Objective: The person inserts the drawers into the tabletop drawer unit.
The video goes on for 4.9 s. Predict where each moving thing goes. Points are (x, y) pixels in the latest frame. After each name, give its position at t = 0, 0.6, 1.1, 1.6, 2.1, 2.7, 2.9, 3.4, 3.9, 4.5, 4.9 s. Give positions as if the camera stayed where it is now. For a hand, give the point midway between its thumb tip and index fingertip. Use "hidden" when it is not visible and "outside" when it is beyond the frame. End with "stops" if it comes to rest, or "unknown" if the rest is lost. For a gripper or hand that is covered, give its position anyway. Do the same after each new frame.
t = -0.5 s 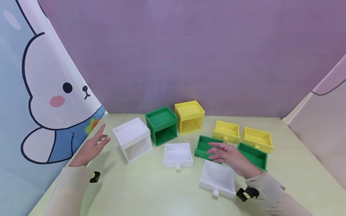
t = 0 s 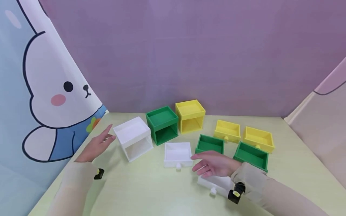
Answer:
white plastic drawer with knob: (178, 154) (178, 154) (178, 154) (178, 152) (176, 153) (163, 160) (159, 161) (153, 162) (149, 159) (147, 156) (144, 156)
right hand: (192, 159) (177, 171) (175, 168) (177, 163) (176, 164) (167, 170) (163, 171) (157, 171) (153, 168) (151, 165) (148, 166)

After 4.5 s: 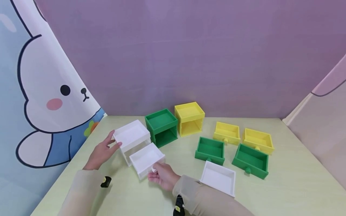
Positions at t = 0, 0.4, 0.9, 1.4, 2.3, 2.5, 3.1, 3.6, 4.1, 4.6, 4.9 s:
white plastic drawer with knob: (147, 160) (144, 160) (145, 160) (144, 160) (141, 155) (141, 155) (139, 153) stops
right hand: (151, 169) (147, 170) (147, 170) (147, 170) (144, 164) (143, 163) (143, 159) (141, 157) (140, 156) (154, 164) (175, 173)

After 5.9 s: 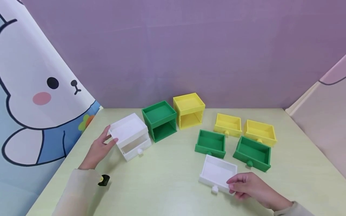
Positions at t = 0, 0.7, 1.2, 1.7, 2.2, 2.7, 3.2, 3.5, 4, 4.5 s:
white plastic drawer with knob: (218, 174) (215, 172) (198, 167) (184, 158) (184, 158) (184, 158) (184, 157) (186, 157) (185, 156) (181, 158)
right hand: (228, 186) (230, 171) (210, 162) (194, 151) (192, 167) (187, 175) (188, 174) (191, 168) (192, 160) (189, 159)

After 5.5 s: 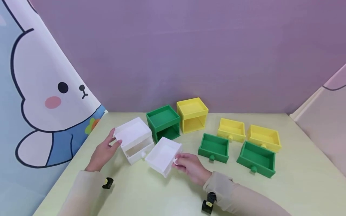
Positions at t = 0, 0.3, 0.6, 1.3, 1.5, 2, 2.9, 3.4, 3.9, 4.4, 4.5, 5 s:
white plastic drawer with knob: (163, 156) (158, 156) (153, 154) (148, 155) (147, 155) (146, 153) (144, 153) (145, 153) (144, 152) (143, 149) stops
right hand: (173, 160) (167, 160) (161, 159) (155, 163) (153, 163) (152, 161) (149, 162) (150, 162) (148, 161) (147, 156) stops

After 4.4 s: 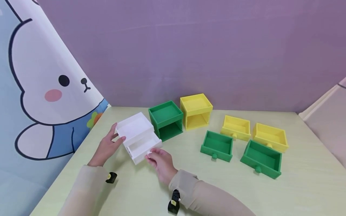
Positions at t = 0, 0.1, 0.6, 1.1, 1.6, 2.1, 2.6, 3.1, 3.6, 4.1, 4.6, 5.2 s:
right hand: (147, 153) (147, 153) (148, 154) (149, 154) (148, 153) (146, 149) (144, 147) (142, 145) (142, 144) (146, 147) (188, 158) (210, 160)

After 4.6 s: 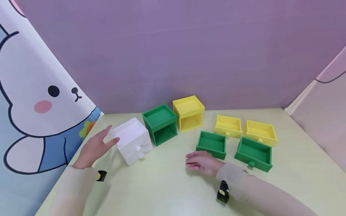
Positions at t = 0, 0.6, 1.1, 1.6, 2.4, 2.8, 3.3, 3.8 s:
green plastic drawer with knob: (211, 145) (211, 145) (211, 145) (211, 143) (210, 143) (199, 145) (186, 144) (175, 144)
left hand: (114, 133) (138, 117) (146, 118) (147, 120) stops
right hand: (185, 160) (206, 159) (207, 160) (207, 156) (209, 152) (202, 155) (189, 155) (178, 156)

